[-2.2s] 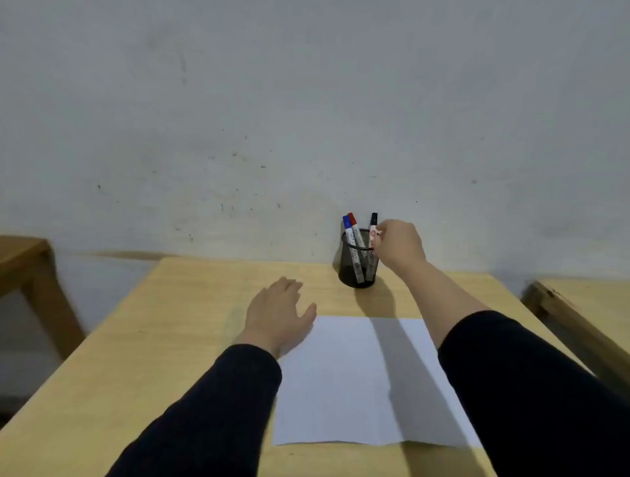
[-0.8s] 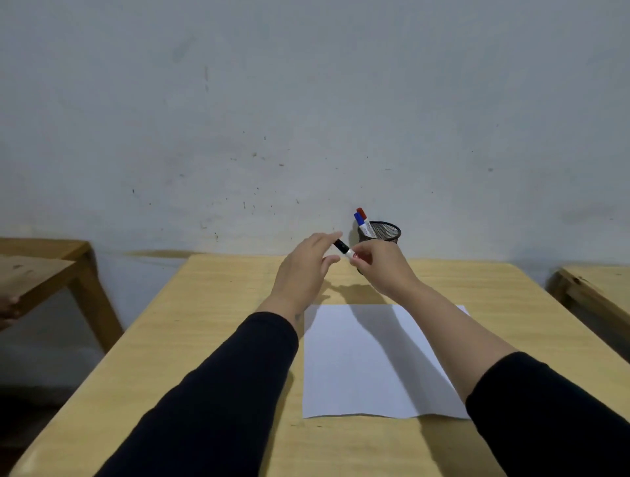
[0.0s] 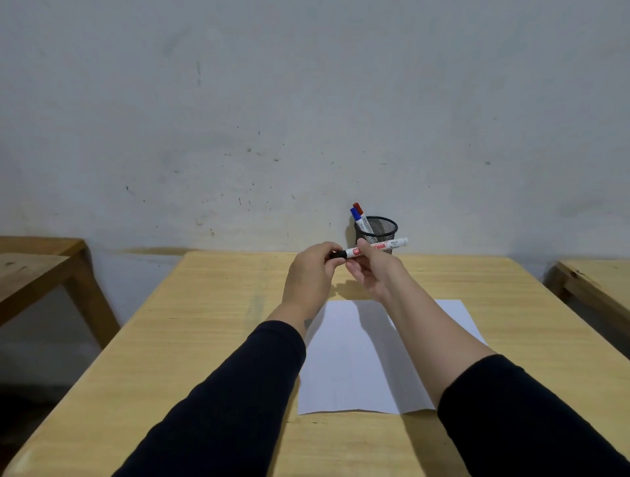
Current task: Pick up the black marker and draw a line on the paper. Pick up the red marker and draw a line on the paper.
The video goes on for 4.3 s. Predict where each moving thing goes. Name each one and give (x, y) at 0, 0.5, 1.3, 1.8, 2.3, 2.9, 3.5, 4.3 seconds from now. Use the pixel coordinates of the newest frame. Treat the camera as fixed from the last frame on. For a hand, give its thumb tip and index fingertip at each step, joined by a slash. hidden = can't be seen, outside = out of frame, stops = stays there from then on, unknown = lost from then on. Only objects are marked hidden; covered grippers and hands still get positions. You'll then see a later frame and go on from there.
black marker: (370, 248) (378, 247) (374, 254) (338, 270) (331, 275) (384, 251) (398, 241) (382, 237)
black marker cap: (338, 255) (338, 258) (335, 281) (335, 281) (335, 281) (335, 281) (344, 238) (344, 235)
left hand: (340, 258)/(344, 254) (347, 257)/(350, 260) (331, 282)/(317, 268) (316, 310)/(293, 279) (316, 311)/(292, 279) (330, 280)/(327, 260) (344, 241)/(343, 233) (345, 235)/(347, 232)
right hand: (356, 241)/(354, 251) (363, 244)/(356, 250) (351, 245)/(352, 255) (311, 267)/(313, 283) (312, 278)/(313, 295) (358, 250)/(357, 251) (375, 238)/(376, 238) (360, 242)/(363, 256)

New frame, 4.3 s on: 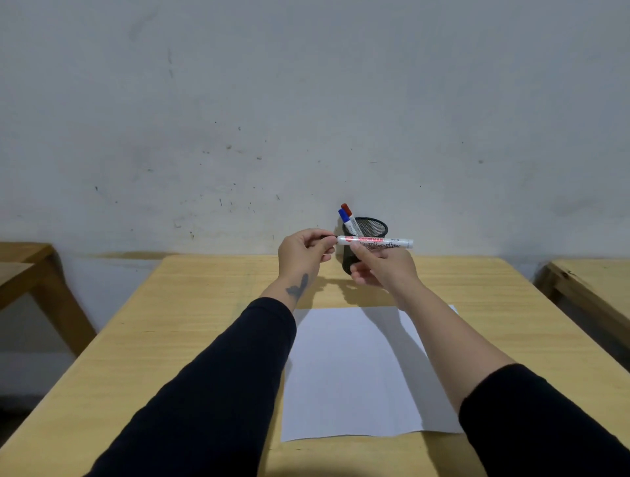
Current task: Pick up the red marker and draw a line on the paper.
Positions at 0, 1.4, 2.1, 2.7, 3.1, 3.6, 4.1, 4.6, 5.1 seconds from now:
black marker: (372, 242) (360, 227) stops
red marker: (353, 221) (353, 221) (366, 190) (374, 238) (353, 265) (350, 251) (365, 237) (346, 268) (320, 283)
black marker cap: (332, 240) (356, 203) (348, 210) stops
red marker cap: (346, 208) (346, 208) (370, 162) (359, 205) (327, 241) (311, 254) (297, 288) (300, 292) (300, 292)
left hand: (332, 240)/(335, 236) (374, 241)/(359, 224) (377, 244)/(359, 228) (353, 206)/(357, 193) (325, 240)/(328, 236) (308, 254)/(315, 252) (293, 288)/(296, 288) (301, 303)/(276, 277) (298, 319)/(271, 285)
right hand: (349, 247)/(352, 262) (361, 216)/(353, 211) (367, 171)/(368, 166) (363, 216)/(358, 206) (332, 248)/(342, 236) (332, 248)/(330, 252) (350, 239)/(348, 243) (324, 261)/(318, 266) (298, 284)/(298, 304)

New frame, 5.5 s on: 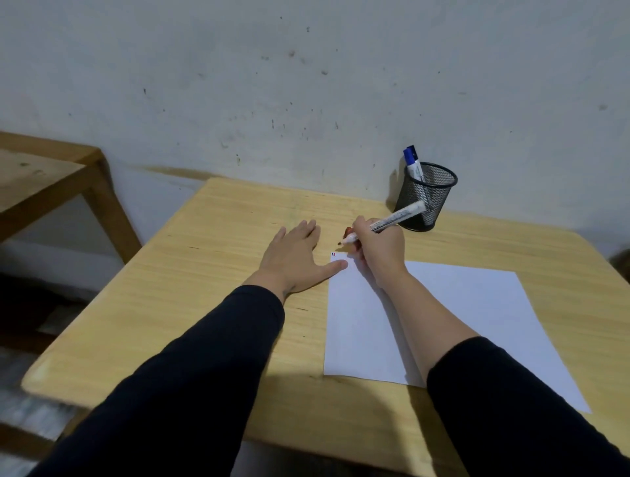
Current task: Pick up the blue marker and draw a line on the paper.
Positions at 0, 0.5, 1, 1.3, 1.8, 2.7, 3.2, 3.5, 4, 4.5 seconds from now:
red marker: (384, 223) (437, 202) (465, 184) (463, 187) (442, 183) (429, 165) (420, 169) stops
blue marker: (418, 180) (418, 180) (418, 180) (418, 180) (418, 180) (418, 180) (420, 158) (422, 158) (483, 100) (433, 190)
red marker cap: (348, 232) (372, 208) (398, 182) (407, 183) (397, 176) (428, 140) (414, 150) stops
blue marker cap: (408, 156) (408, 156) (408, 156) (408, 156) (408, 156) (408, 156) (409, 152) (412, 150) (463, 70) (401, 186)
left hand: (344, 261)/(317, 222) (348, 232)/(360, 223) (394, 184)/(395, 179) (403, 186)/(407, 181) (395, 176)/(401, 174) (445, 197)/(424, 173) (440, 192)/(422, 170) (437, 196)/(423, 172) (440, 166)/(405, 135) (397, 184)/(405, 181)
right hand: (356, 222)/(350, 240) (408, 205)/(403, 207) (434, 178)/(431, 179) (433, 181)/(423, 184) (415, 195)/(413, 201) (431, 151)/(432, 158) (415, 169)/(420, 171) (417, 171)/(419, 171) (463, 107)/(464, 98) (429, 197)/(421, 194)

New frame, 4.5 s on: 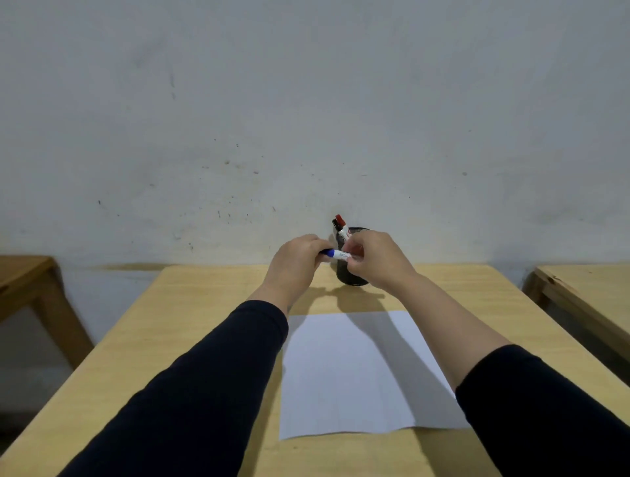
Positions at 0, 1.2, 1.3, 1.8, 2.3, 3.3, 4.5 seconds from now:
blue marker: (343, 256) (323, 282) (321, 283) (314, 290) (336, 276) (375, 244) (357, 198)
blue marker cap: (328, 253) (280, 306) (280, 306) (280, 306) (279, 306) (333, 250) (351, 179)
left hand: (325, 251)/(332, 248) (299, 318)/(275, 290) (302, 323)/(275, 288) (302, 323)/(275, 287) (290, 306)/(276, 289) (328, 253)/(335, 247) (361, 252)/(341, 235)
right hand: (352, 258)/(346, 256) (305, 278)/(301, 280) (302, 279)/(298, 286) (300, 291)/(299, 310) (322, 274)/(315, 282) (350, 247)/(351, 243) (355, 193)/(355, 188)

